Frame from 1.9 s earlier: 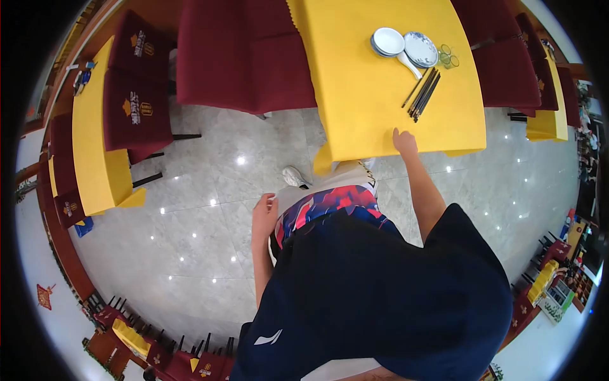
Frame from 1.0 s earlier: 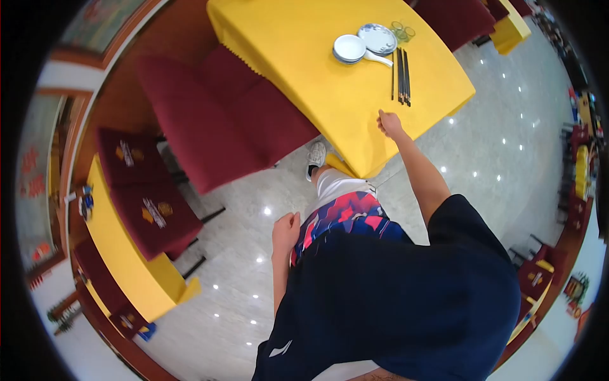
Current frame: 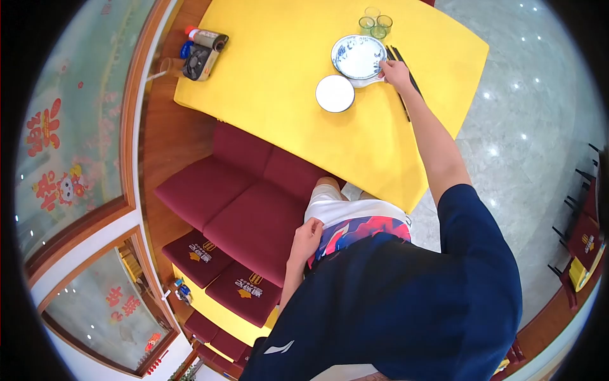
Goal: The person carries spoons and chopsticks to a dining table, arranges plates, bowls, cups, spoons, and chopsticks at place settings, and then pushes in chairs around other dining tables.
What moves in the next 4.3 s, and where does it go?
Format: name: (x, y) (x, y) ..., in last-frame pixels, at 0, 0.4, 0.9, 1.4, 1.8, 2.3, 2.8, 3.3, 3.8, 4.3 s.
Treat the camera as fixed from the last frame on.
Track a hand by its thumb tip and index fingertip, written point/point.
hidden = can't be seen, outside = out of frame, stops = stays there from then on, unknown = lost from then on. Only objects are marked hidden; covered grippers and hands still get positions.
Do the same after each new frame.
blue-patterned white plate: (360, 56) (379, 60) (295, 116) (248, 82) stops
small white bowl: (335, 93) (335, 93) (335, 93) (335, 93) (341, 97) (301, 92) (257, 81) (253, 78) (248, 71) (248, 71)
blue-patterned white plate: hidden (353, 56) (353, 56) (353, 56) (353, 56) (353, 56) (353, 56) (364, 61) (351, 60) (311, 117)
right hand: (379, 62)/(380, 72) (394, 76)/(392, 88) (323, 141)/(322, 148) (357, 105)/(361, 116) (351, 100)/(359, 110) (312, 97)/(318, 109) (350, 63)/(355, 75) (376, 70)/(385, 81) (369, 63)/(369, 73) (328, 126)/(330, 137)

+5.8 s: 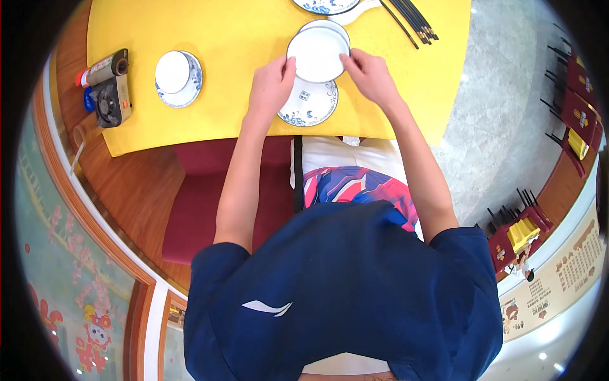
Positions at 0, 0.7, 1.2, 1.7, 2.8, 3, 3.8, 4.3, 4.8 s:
small white bowl: (318, 54) (305, 89) stops
green-tinted glass cup: outside outside outside outside (167, 71) stops
green-tinted glass cup: outside outside outside outside outside outside (290, 25) (290, 92) (301, 89)
left hand: (294, 60)/(287, 73) (284, 98)/(281, 109) (257, 105)/(266, 118) (252, 94)/(263, 93) (175, 60)/(158, 65) (178, 64)/(154, 70) (287, 79)/(272, 56) (304, 97)/(289, 78) (311, 97)/(297, 78)
right hand: (343, 57)/(354, 69) (332, 81)/(342, 87) outside (307, 22)/outside outside outside (305, 42)/(315, 19) (354, 68)/(361, 51) (368, 13)/(370, 2)

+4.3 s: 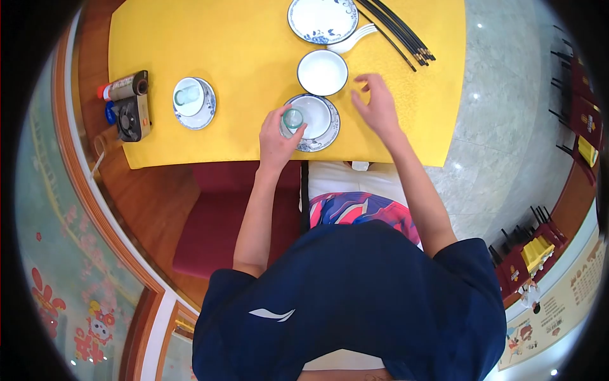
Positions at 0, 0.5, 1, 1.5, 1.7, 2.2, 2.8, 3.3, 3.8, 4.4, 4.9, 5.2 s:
green-tinted glass cup: (292, 120) (302, 117) stops
white ceramic spoon: (352, 39) (352, 39) (348, 47) (359, 61) (321, 85) (268, 102) (321, 103) (319, 119) (320, 125) stops
white ceramic spoon: hidden hidden hidden hidden hidden (265, 107) (238, 116) (272, 117) (235, 110) (194, 96) (193, 95) (199, 102)
pair of white ceramic spoons: hidden hidden hidden hidden hidden hidden (234, 117) (267, 123) (229, 117) (185, 102) (185, 100) (177, 107)
left hand: (305, 125)/(290, 107) (312, 125)/(298, 107) (314, 130)/(299, 105) (322, 100)/(305, 77) (330, 90)/(325, 70) (274, 105)/(274, 96) (245, 119)/(242, 110) (273, 122)/(277, 113) (234, 115)/(238, 108) (197, 103)/(193, 108) (196, 105)/(185, 114) (188, 111)/(178, 119)
right hand: (350, 97)/(356, 79) (364, 40)/(364, 30) (369, 42)/(368, 36) (367, 88)/(367, 83) (331, 118)/(329, 113) (294, 123)/(291, 121) (329, 123)/(328, 135) (321, 140)/(328, 144) (331, 129)/(346, 133) (340, 129)/(353, 134) (349, 129)/(361, 135) (347, 129)/(358, 135)

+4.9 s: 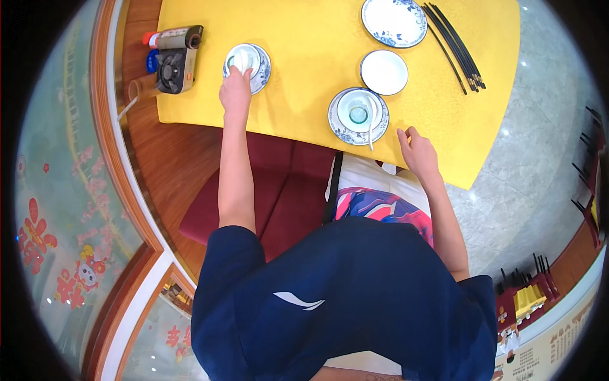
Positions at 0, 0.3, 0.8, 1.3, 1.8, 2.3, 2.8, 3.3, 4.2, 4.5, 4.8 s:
pair of white ceramic spoons: (239, 63) (232, 67) (396, 101) (425, 106) (425, 105) (419, 108) stops
pair of black chopsticks: (448, 57) (448, 57) (448, 57) (448, 57) (448, 57) (448, 57) (448, 57) (451, 49) (452, 56) (454, 91) (443, 119)
left hand: (251, 70)/(237, 76) (244, 73)/(231, 79) (397, 100)/(402, 110) (429, 109)/(430, 113) (433, 117)/(423, 123) (407, 152)/(406, 156) (405, 160)/(404, 161) (402, 162)/(401, 162) (403, 155)/(402, 154) (428, 143)/(427, 141) (448, 133)/(448, 138)
right hand: (400, 131)/(407, 140) (397, 131)/(405, 140) (405, 130)/(400, 136) (426, 135)/(419, 141) (435, 125)/(433, 132) (444, 108)/(451, 104) (460, 83)/(471, 81) (462, 81)/(472, 80) (466, 89)/(470, 85) (455, 123)/(457, 126) (438, 157)/(435, 152)

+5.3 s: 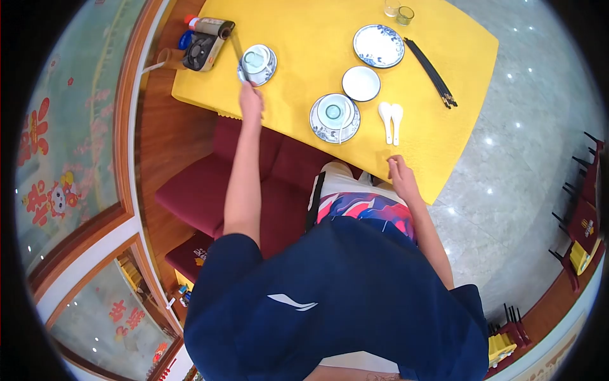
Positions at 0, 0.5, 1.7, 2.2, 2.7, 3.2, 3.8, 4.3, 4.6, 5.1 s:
pair of black chopsticks: (431, 72) (431, 72) (426, 72) (424, 83) (427, 87) (426, 96) (396, 82) (382, 96) (378, 88) (325, 100)
single black chopstick: hidden hidden (428, 75) (418, 80) (421, 85) (421, 97) (425, 107) stops
left hand: (248, 83)/(259, 86) (244, 69)/(241, 72) (249, 76)/(241, 72) (237, 70)/(229, 67) (349, 78)/(353, 74) (399, 118)/(401, 118) (403, 76)/(403, 86) (393, 95)/(390, 104) (383, 76)/(390, 81) (329, 70)/(332, 71)
right hand: (390, 161)/(390, 162) (420, 183)/(416, 186) (435, 96)/(444, 94) (425, 109)/(432, 109) (426, 115)/(431, 117) (423, 119)/(427, 123) (389, 115)/(396, 111) (379, 112)/(382, 108) (372, 111)/(376, 110) (324, 131)/(323, 137)

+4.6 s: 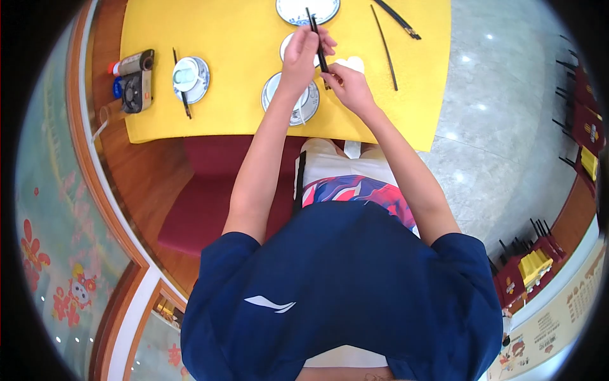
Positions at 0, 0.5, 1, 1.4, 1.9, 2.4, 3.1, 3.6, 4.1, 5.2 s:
pair of black chopsticks: (319, 49) (263, 89) (268, 99) stops
left hand: (314, 34)/(327, 36) (250, 54)/(256, 54) (256, 70)/(256, 74) (259, 71)/(259, 75) (247, 72)/(250, 76) (242, 142)/(248, 135) (330, 179)/(337, 173) (403, 163)/(410, 160) (450, 108)/(453, 105) (455, 46)/(445, 49)
right hand: (323, 77)/(327, 74) (275, 123)/(279, 128) (284, 131)/(280, 139) (280, 132)/(279, 140) (312, 152)/(315, 153) (394, 131)/(395, 133) (429, 184)/(429, 183) (454, 167)/(451, 166) (525, 126)/(520, 127) (499, 32)/(491, 22)

